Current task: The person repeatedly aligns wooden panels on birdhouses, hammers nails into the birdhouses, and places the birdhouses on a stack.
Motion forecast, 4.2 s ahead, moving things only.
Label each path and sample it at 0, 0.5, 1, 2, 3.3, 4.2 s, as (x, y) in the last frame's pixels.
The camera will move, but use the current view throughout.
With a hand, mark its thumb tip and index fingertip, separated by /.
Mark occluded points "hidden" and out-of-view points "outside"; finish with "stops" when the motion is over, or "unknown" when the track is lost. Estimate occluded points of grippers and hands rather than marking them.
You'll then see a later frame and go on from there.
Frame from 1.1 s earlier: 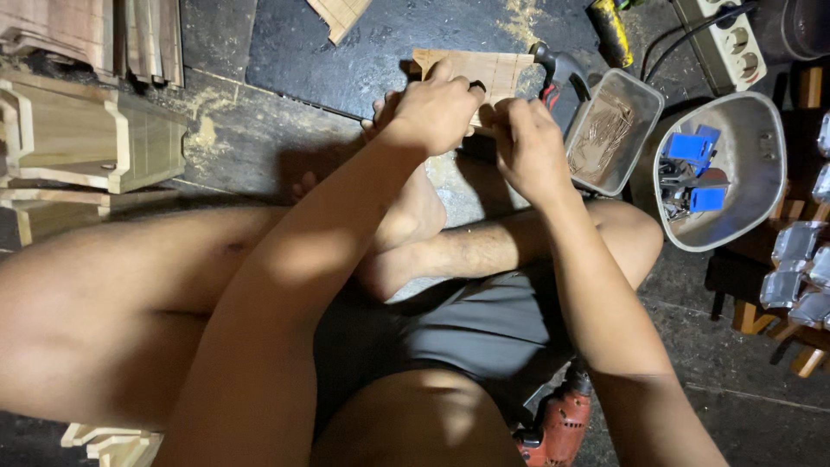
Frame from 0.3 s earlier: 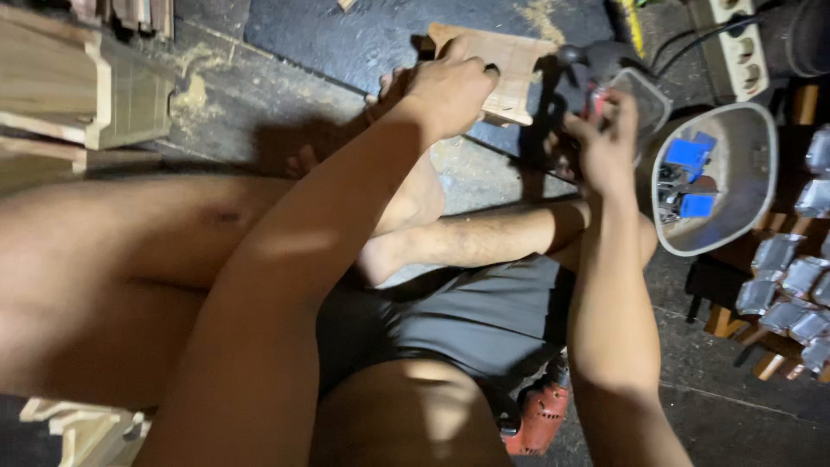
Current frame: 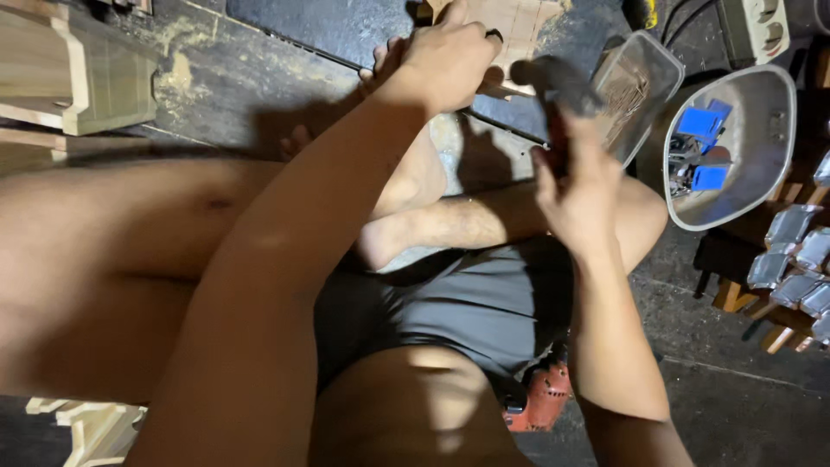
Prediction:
claw hammer with red and black handle: (558, 114) (594, 108) (578, 101) (525, 107) (562, 46) (562, 46)
wooden birdhouse: (508, 34) (510, 33) (499, 43) (492, 12) (485, 38) (494, 20)
left hand: (468, 72)/(487, 56) (469, 59)/(487, 52) (472, 68)/(488, 57) (474, 61)/(467, 68) (423, 61)/(428, 26) (435, 61)/(428, 53)
right hand: (545, 153)/(563, 110) (551, 139)/(592, 90) (554, 153)/(578, 110) (535, 153)/(545, 120) (587, 118)/(588, 106) (471, 52)/(475, 52)

